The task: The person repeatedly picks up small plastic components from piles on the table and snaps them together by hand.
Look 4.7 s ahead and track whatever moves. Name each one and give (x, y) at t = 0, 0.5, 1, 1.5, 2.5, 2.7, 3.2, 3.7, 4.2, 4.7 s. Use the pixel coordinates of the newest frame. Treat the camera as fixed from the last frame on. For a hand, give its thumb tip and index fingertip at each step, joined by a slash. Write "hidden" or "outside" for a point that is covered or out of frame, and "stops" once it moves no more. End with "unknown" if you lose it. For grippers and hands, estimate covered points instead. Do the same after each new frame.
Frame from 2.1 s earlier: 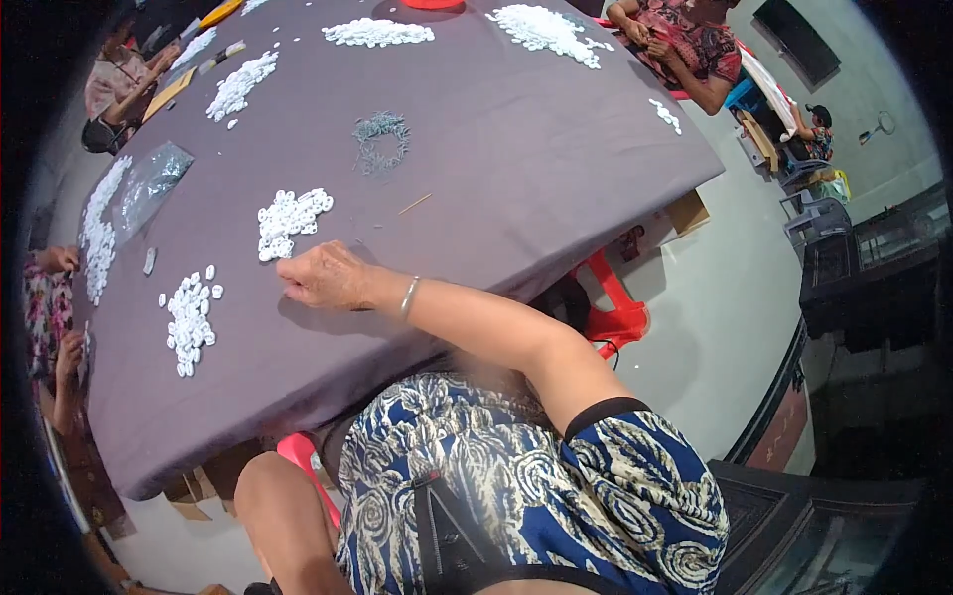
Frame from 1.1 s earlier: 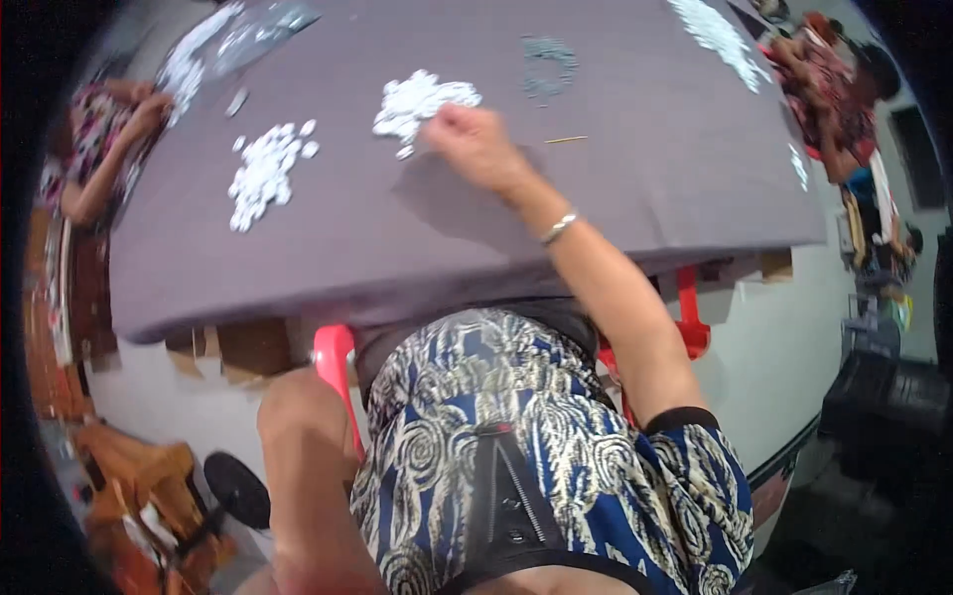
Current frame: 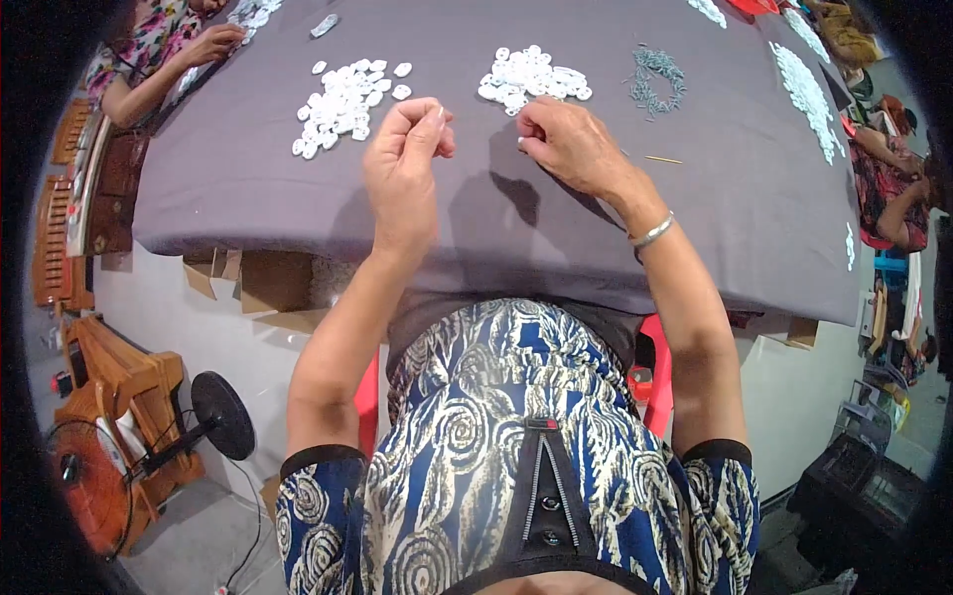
white plastic shell piece: (523, 143) (537, 132) (537, 132) (537, 131) (538, 130) (533, 122) (535, 122) (534, 119) (544, 126) (547, 132)
left hand: (434, 111)/(444, 113) (506, 108)/(510, 112) (506, 111)/(509, 114) (496, 107)/(503, 108) (531, 126)/(534, 117) (527, 118)/(527, 111) (529, 123)/(533, 113) (530, 118)/(534, 112) (538, 126)/(541, 124) (541, 127)/(544, 122)
right hand: (531, 139)/(536, 131) (561, 112)/(566, 110) (624, 119)/(625, 115) (539, 131)/(536, 120) (549, 121)/(547, 124) (542, 124)/(540, 134) (538, 126)/(536, 135) (622, 118)/(624, 115) (598, 120)/(608, 119) (559, 113)/(553, 117)

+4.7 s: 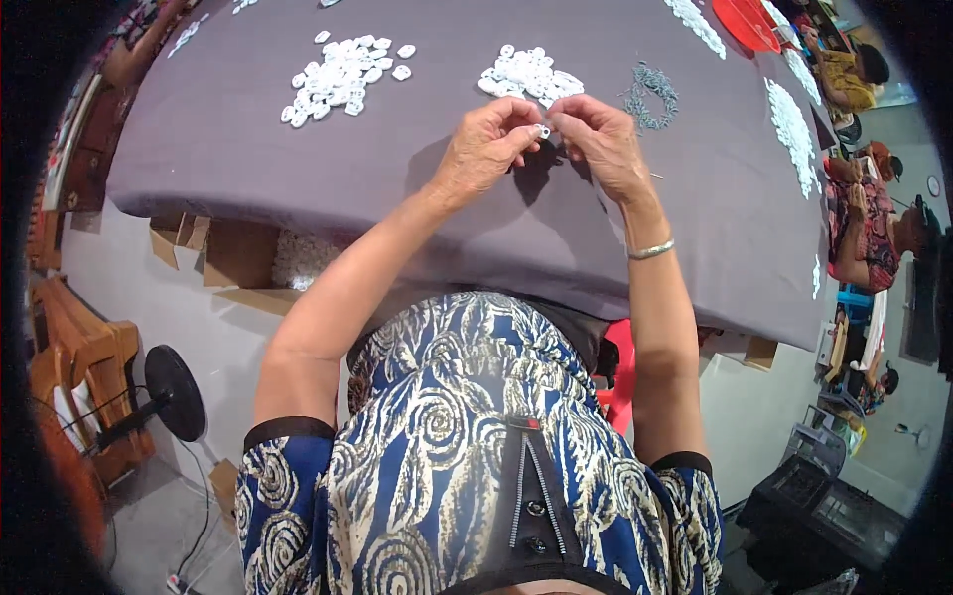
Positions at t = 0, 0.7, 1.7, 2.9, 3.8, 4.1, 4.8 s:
white plastic shell piece: (542, 132) (542, 133) (540, 135) (505, 107) (512, 110) (514, 113) (532, 123)
white plastic cover piece: hidden hidden hidden hidden (546, 138) (544, 145) (550, 102)
left hand: (537, 127)/(540, 122) (540, 132)/(531, 111) (537, 132)/(521, 111) (504, 105)/(491, 89) (510, 107)/(499, 91) (511, 109)/(500, 94) (525, 119)/(515, 101)
right hand: (557, 115)/(550, 118) (548, 113)/(544, 125) (635, 98)/(628, 99) (599, 100)/(603, 94) (557, 134)/(556, 122) (548, 147)/(555, 135) (557, 106)/(552, 102)

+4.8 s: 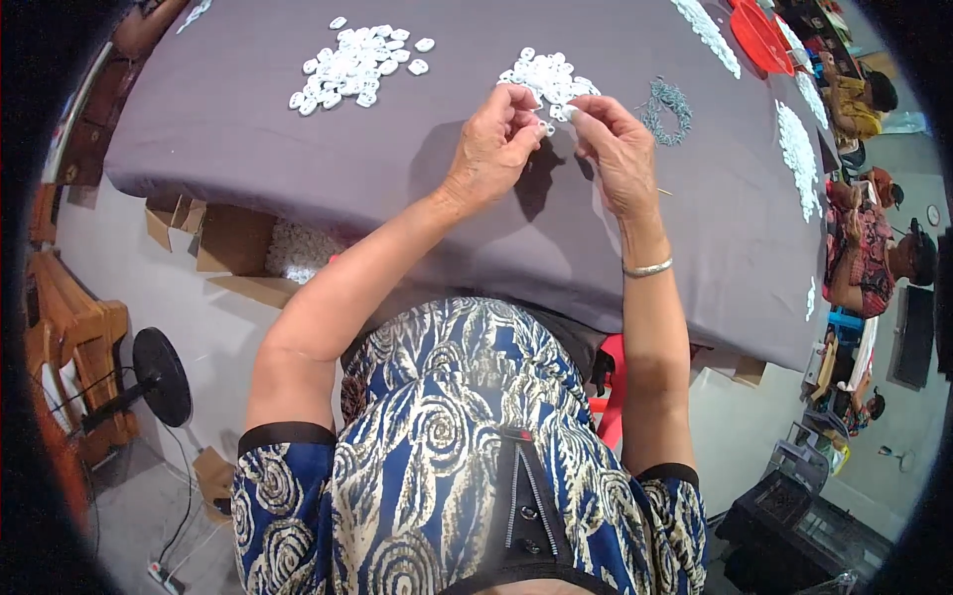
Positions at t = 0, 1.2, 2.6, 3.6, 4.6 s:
white plastic shell piece: (546, 129) (546, 132) (537, 134) (539, 134) (524, 130)
white plastic cover piece: (567, 110) (555, 111) (543, 123) (548, 135) (527, 130)
left hand: (541, 125)/(531, 106) (537, 129)/(533, 109) (534, 129)/(529, 107) (539, 128)/(537, 104) (525, 97)/(558, 98)
right hand: (574, 115)/(569, 110) (564, 111)/(558, 106) (551, 126)/(547, 122) (542, 145)/(547, 122) (504, 139)/(520, 136)

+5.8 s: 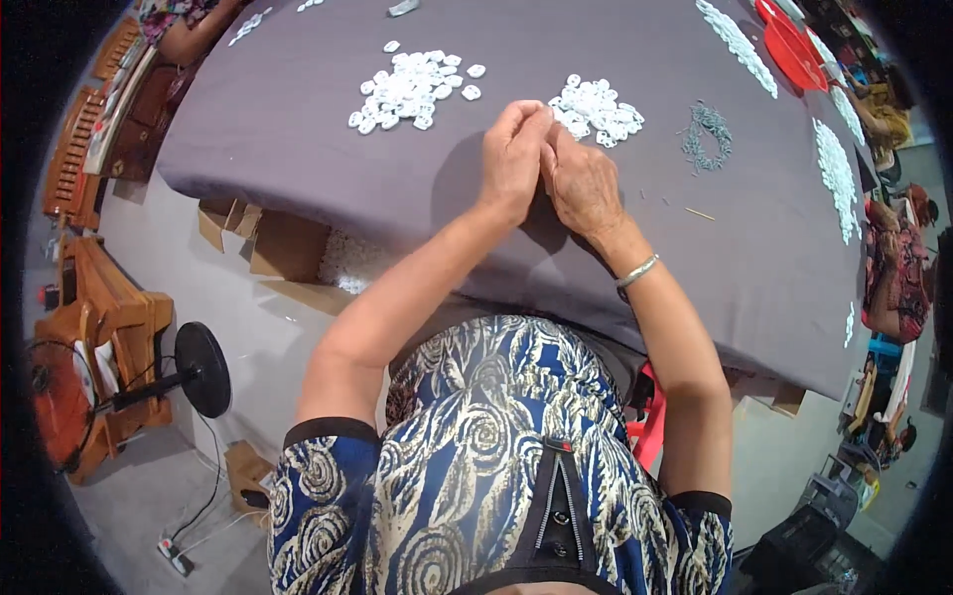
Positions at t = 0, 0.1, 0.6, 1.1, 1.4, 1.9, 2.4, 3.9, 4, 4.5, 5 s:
white plastic shell piece: hidden hidden hidden (639, 163) (639, 163) (630, 163) (607, 171) (605, 189) stops
left hand: (540, 109)/(551, 120) (547, 121)/(546, 125) (467, 87)/(462, 83) (512, 110)/(518, 94) (555, 152)/(564, 146) (568, 162)/(576, 158) (608, 179)/(605, 152) (604, 191)/(603, 165) (604, 189)/(602, 165) (600, 183)/(596, 161) (598, 184)/(597, 160)
right hand: (538, 144)/(550, 142) (538, 142)/(551, 141) (544, 116)/(550, 102) (651, 147)/(652, 138) (670, 159)/(673, 155) (636, 161)/(642, 161) (619, 166)/(618, 157) (666, 185)/(673, 185) (655, 175)/(658, 175) (616, 161)/(609, 166) (612, 159)/(606, 166)

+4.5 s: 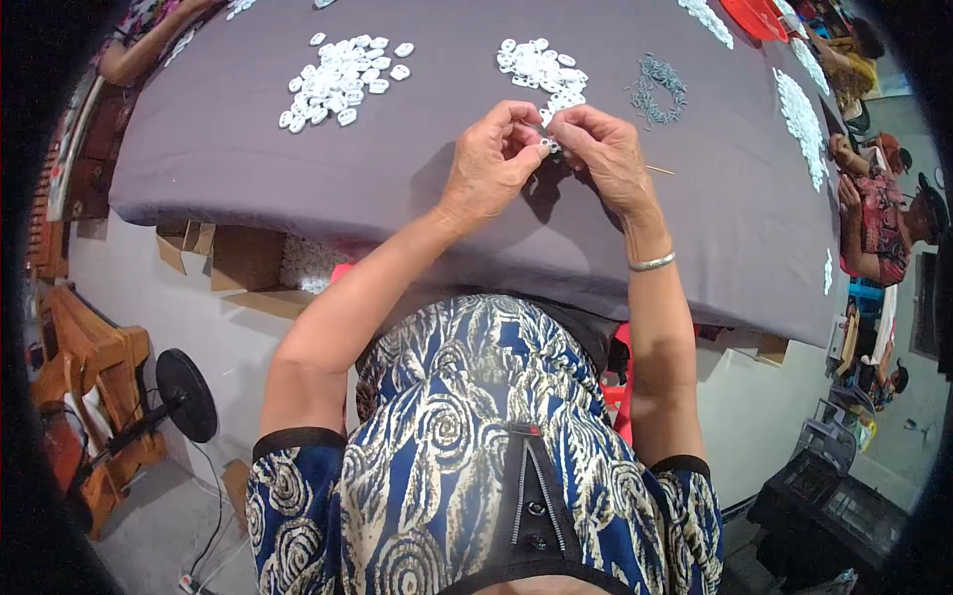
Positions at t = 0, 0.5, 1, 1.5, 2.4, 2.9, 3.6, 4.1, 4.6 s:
white plastic shell piece: (548, 146) (548, 145) (544, 143) (542, 142) (524, 130) (524, 128) (525, 130) (527, 130) (533, 137)
left hand: (544, 148)/(538, 125) (542, 149)/(539, 124) (540, 145)/(532, 122) (541, 143)/(529, 128) (522, 131)/(513, 111) (521, 127)/(508, 109) (520, 129)/(510, 112) (523, 130)/(512, 113) (529, 137)/(519, 114)
right hand: (559, 123)/(552, 129) (555, 121)/(549, 129) (551, 127)/(549, 134) (551, 128)/(549, 136) (584, 123)/(579, 122) (601, 126)/(600, 122) (578, 141)/(578, 133) (586, 122)/(587, 118) (575, 119)/(571, 113)

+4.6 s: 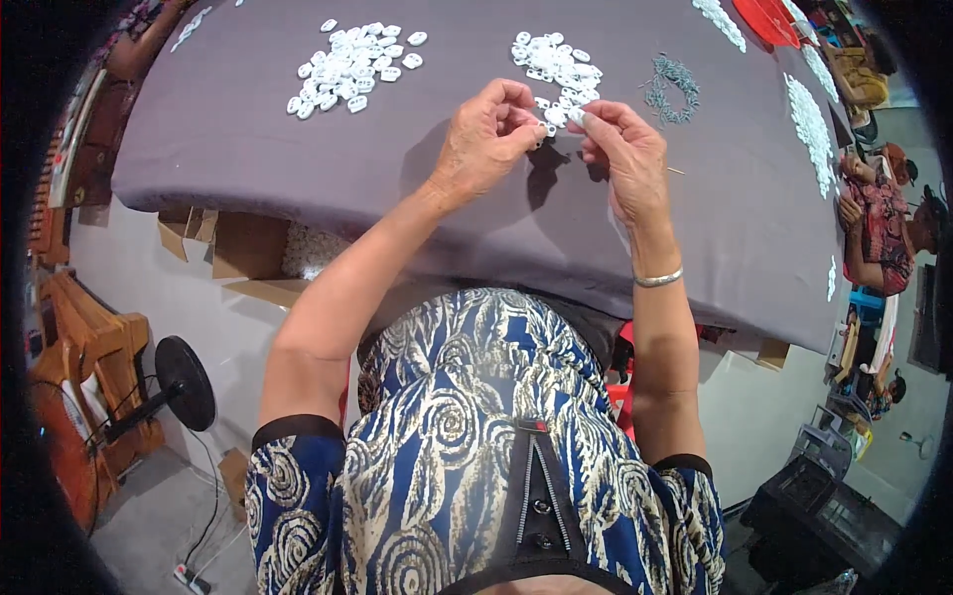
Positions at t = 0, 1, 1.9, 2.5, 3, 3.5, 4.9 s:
white plastic shell piece: (546, 131) (558, 146) stops
white plastic cover piece: (576, 116) (573, 124) (573, 125) (572, 126) (573, 125) (557, 137) (565, 143)
left hand: (542, 131)/(533, 107) (551, 146)/(548, 119) (550, 146)/(546, 122) (548, 146)/(546, 122) (549, 146)/(547, 120) stops
right hand: (590, 115)/(586, 109) (576, 122)/(572, 120) (576, 126)/(573, 121) (577, 127)/(573, 123) (576, 125)/(574, 121) (568, 135)/(568, 133) (550, 158)/(563, 125)

